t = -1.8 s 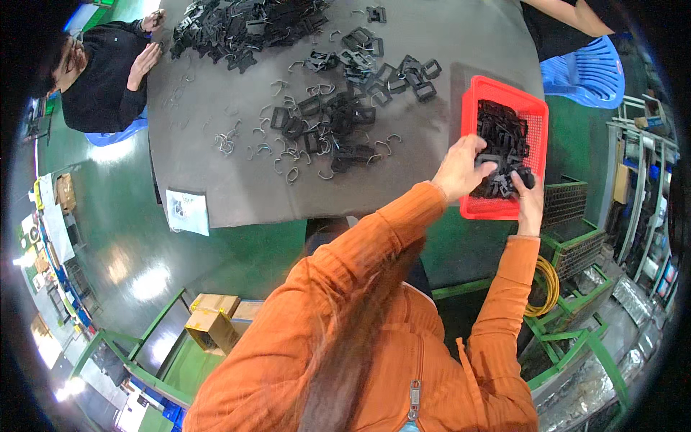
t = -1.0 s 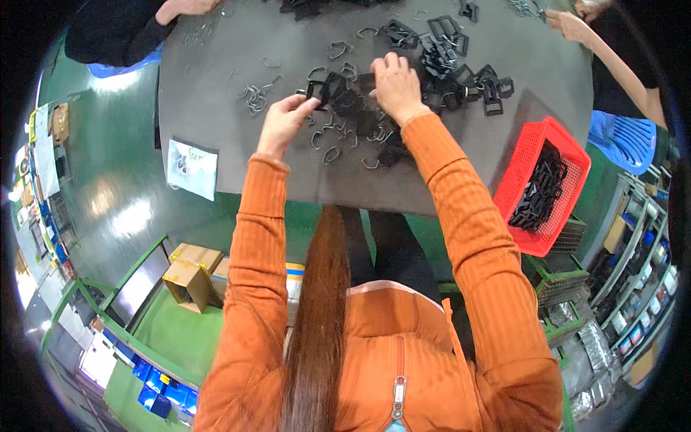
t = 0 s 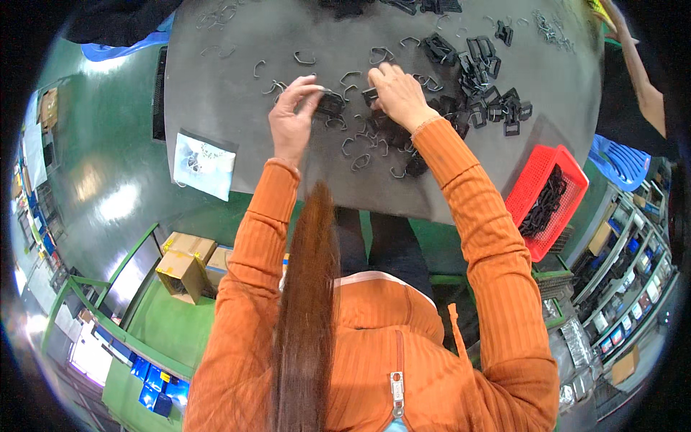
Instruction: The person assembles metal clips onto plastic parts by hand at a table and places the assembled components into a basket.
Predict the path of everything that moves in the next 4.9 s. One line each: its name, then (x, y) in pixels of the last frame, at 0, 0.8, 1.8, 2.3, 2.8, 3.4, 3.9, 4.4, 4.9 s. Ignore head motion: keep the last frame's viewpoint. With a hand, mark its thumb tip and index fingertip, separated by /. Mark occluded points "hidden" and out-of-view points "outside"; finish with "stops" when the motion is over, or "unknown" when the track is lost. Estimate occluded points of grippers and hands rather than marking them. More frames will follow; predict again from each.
black plastic buckle: (329, 105) (460, 133) hidden hidden hidden hidden hidden hidden hidden
black plastic buckle: (371, 96) (497, 168) hidden hidden hidden hidden hidden hidden hidden
black plastic buckle: hidden hidden hidden hidden (427, 86) (413, 112) (421, 118) (507, 165) hidden
left hand: (322, 95)/(319, 82) (437, 138)/(436, 119) (342, 108)/(336, 98) (399, 112)/(399, 101) (426, 86)/(421, 74) (414, 115)/(409, 97) (427, 120)/(426, 110) (510, 174)/(512, 157) (433, 132)/(447, 115)
right hand: (379, 100)/(379, 78) (491, 157)/(495, 149) (396, 131)/(401, 111) (449, 132)/(448, 130) (460, 131)/(467, 121) (477, 141)/(476, 137) (496, 161)/(500, 157) (539, 202)/(545, 197) (487, 140)/(485, 135)

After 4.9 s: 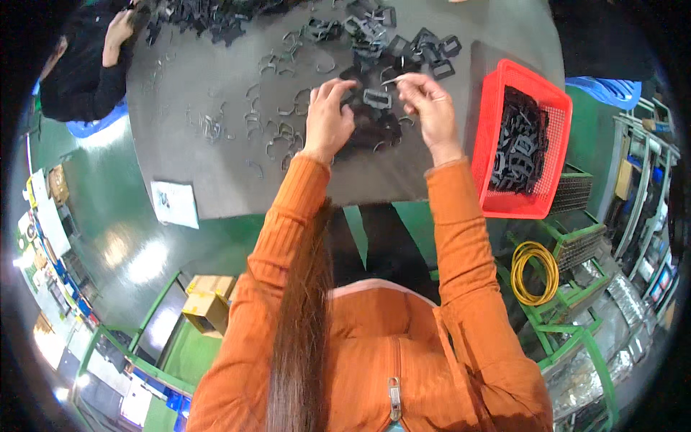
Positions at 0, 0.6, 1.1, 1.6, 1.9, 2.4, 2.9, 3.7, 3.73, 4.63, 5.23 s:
black plastic buckle with metal clip: hidden hidden hidden hidden (389, 98) (314, 72) (312, 66) (291, 85) (288, 86) (288, 94) (279, 92)
left hand: (344, 107)/(350, 84) (349, 86)/(349, 80) (330, 94)/(322, 84) (354, 112)/(352, 101) (384, 108)/(376, 103) (297, 85)/(296, 98) (305, 71)/(296, 64) (272, 77)/(277, 73) (271, 76)/(277, 73) (261, 80)/(297, 75) (263, 81)/(275, 80)
right hand: (398, 88)/(395, 84) (391, 99)/(393, 85) (379, 88)/(380, 79) (432, 90)/(435, 86) (406, 112)/(411, 102) (388, 131)/(399, 107) (369, 125)/(380, 104) unknown

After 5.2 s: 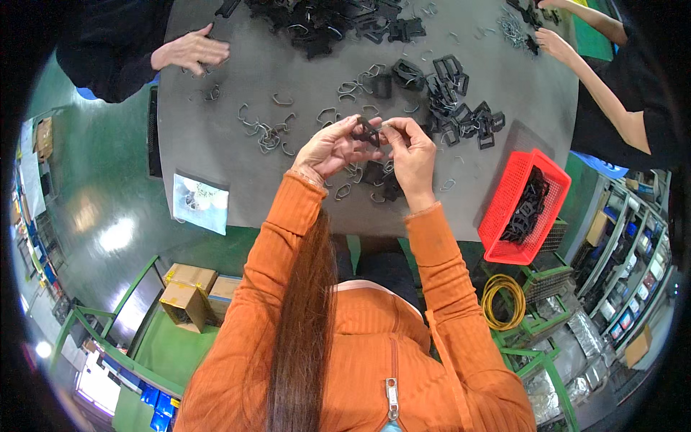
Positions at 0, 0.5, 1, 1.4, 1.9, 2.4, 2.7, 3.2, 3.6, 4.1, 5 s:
black plastic buckle with metal clip: (367, 133) (364, 132) (345, 117) (337, 110) hidden hidden hidden hidden hidden hidden hidden
black plastic buckle: (381, 85) (381, 85) (381, 85) (381, 85) (382, 85) (395, 181) (510, 213) hidden hidden hidden hidden
black plastic buckle: hidden hidden hidden hidden hidden hidden (396, 192) (402, 189) (362, 159) (374, 189) hidden
black plastic buckle: hidden hidden hidden hidden hidden hidden (413, 178) (413, 178) (413, 178) (410, 180) (529, 221)
left hand: (354, 116)/(364, 118) (350, 117)/(359, 123) (337, 109)/(340, 108) (328, 102)/(331, 102) (368, 157)/(359, 149) (350, 148)/(338, 142) (491, 192)/(482, 181) (398, 191)/(392, 170) (350, 156)/(348, 149) (361, 185)/(367, 182) (475, 193)/(491, 178)
right hand: (386, 127)/(385, 125) (387, 131)/(387, 127) (362, 116)/(364, 116) (359, 116)/(365, 115) (374, 94)/(394, 89) (393, 184)/(407, 172) (493, 207)/(502, 203) (427, 155)/(440, 153) (415, 144)/(427, 134) (410, 181)/(418, 163) (525, 216)/(524, 212)

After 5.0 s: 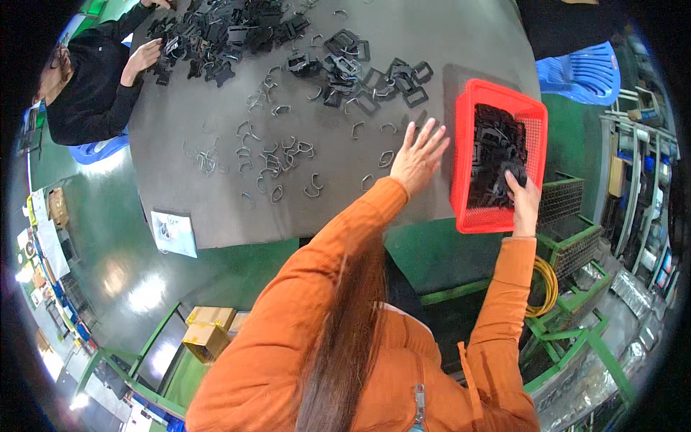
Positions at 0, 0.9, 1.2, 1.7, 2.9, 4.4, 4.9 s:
black plastic buckle with metal clip: hidden hidden (371, 98) (402, 124) (392, 127) hidden hidden
black plastic buckle with metal clip: hidden hidden hidden (354, 102) (294, 118) (293, 120) (300, 135)
left hand: (436, 161)/(446, 137) (268, 119)/(261, 97) (277, 112)/(273, 93) (357, 106)/(350, 91) (370, 138)/(375, 132) (281, 130)/(273, 114) (292, 131)/(306, 111)
right hand: (508, 171)/(509, 168) (318, 113)/(311, 98) (361, 101)/(365, 94) (407, 117)/(409, 115) (398, 121)/(398, 117) (306, 118)/(321, 123) (313, 138)/(319, 137)

